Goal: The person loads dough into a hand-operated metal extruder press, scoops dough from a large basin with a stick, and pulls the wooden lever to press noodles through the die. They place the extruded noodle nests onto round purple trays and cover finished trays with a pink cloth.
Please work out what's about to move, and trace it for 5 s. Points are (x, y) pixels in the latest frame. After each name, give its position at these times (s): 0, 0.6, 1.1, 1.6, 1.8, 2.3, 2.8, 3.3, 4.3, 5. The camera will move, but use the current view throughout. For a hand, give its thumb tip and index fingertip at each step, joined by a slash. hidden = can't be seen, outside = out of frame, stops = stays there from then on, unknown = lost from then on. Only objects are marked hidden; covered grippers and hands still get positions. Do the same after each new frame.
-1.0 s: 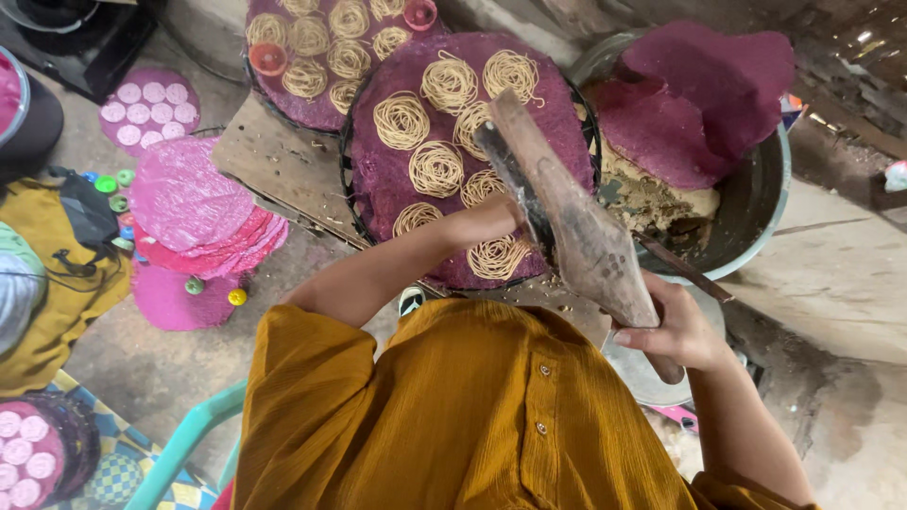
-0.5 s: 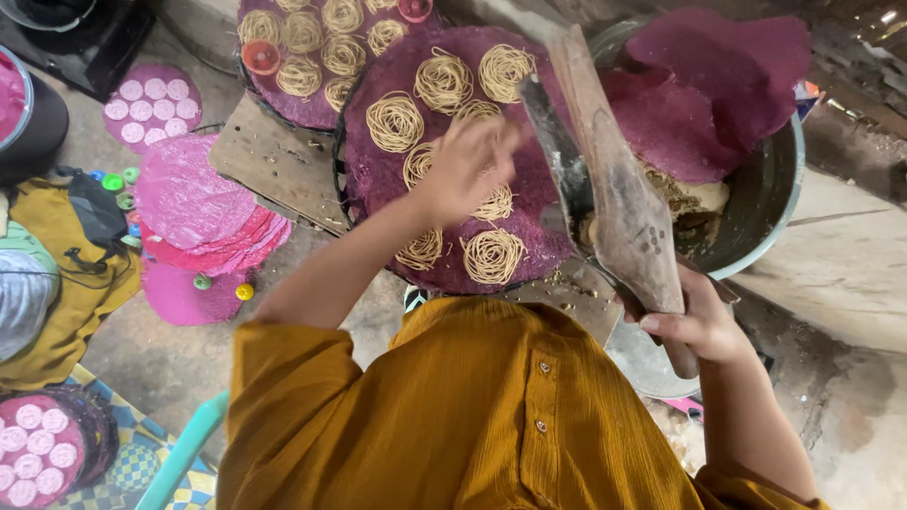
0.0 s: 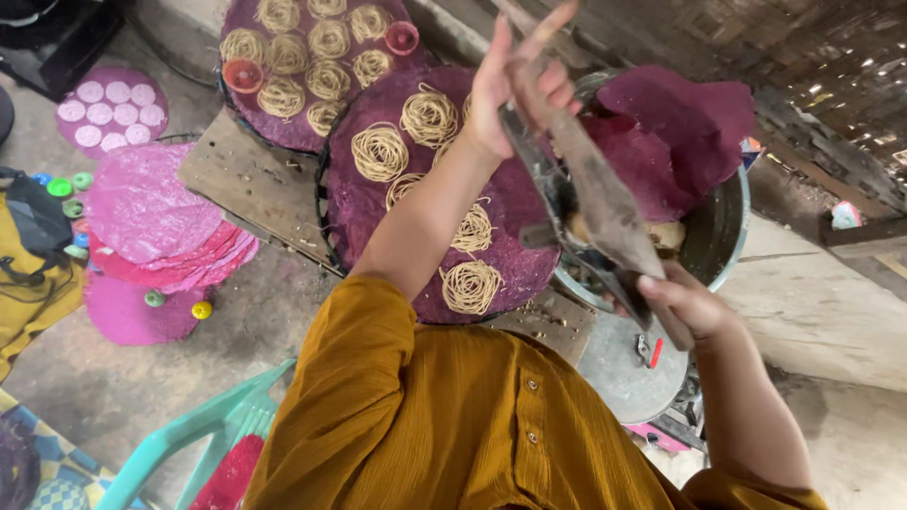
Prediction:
wooden-handled noodle press: (595, 208) (587, 232) (581, 236) (592, 239) (603, 216) (571, 164) (587, 163) (567, 176) (588, 160) (646, 216)
left hand: (497, 19)/(570, 7) (478, 23)/(555, 9) (453, 24)/(540, 12) (511, 54)/(584, 58) (514, 22)/(592, 23) outside outside outside (454, 41)/(479, 38) (240, 210)/(257, 197)
right hand: (647, 282)/(610, 277) (623, 320)/(614, 303) (607, 325)/(605, 297) (607, 320)/(614, 287) (633, 292)/(616, 271) (621, 214)/(608, 239) (632, 228)/(632, 233) (610, 246)/(610, 242) (611, 223)/(601, 235) (622, 241)/(617, 243)

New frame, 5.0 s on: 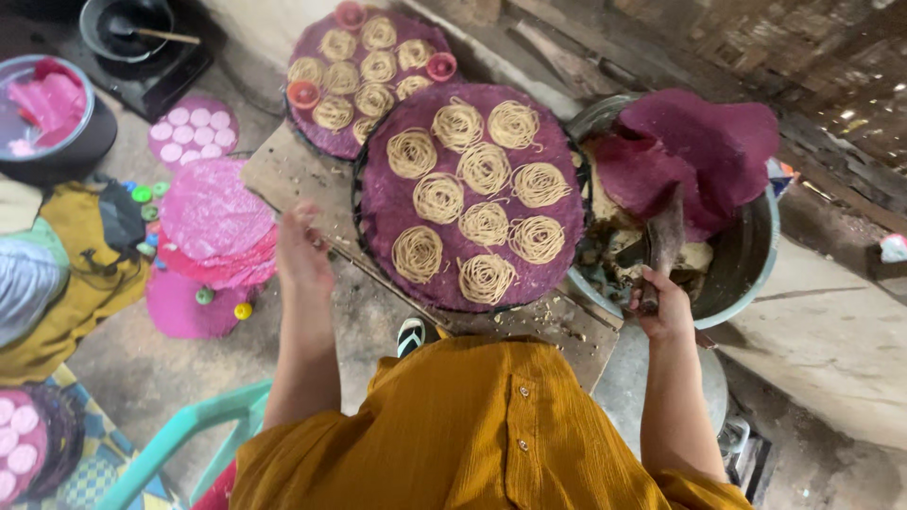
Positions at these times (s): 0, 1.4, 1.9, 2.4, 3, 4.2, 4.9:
wooden-handled noodle press: (666, 234) (629, 244) stops
round purple tray of noodle nests: (471, 195) (471, 195) (471, 195) (470, 194) (489, 203) (511, 207) (534, 262)
left hand: (286, 208)/(302, 198) (318, 244)/(312, 230) (329, 233)/(331, 222) (357, 216)/(374, 212) (408, 235)/(398, 179) (451, 162)/(472, 132) (461, 209)/(481, 187)
right hand: (644, 262)/(640, 264) (488, 264)/(455, 258) (517, 253)/(505, 242) (582, 306)/(589, 291) (559, 322)/(566, 320) (594, 357)/(558, 336) (619, 410)/(612, 386)

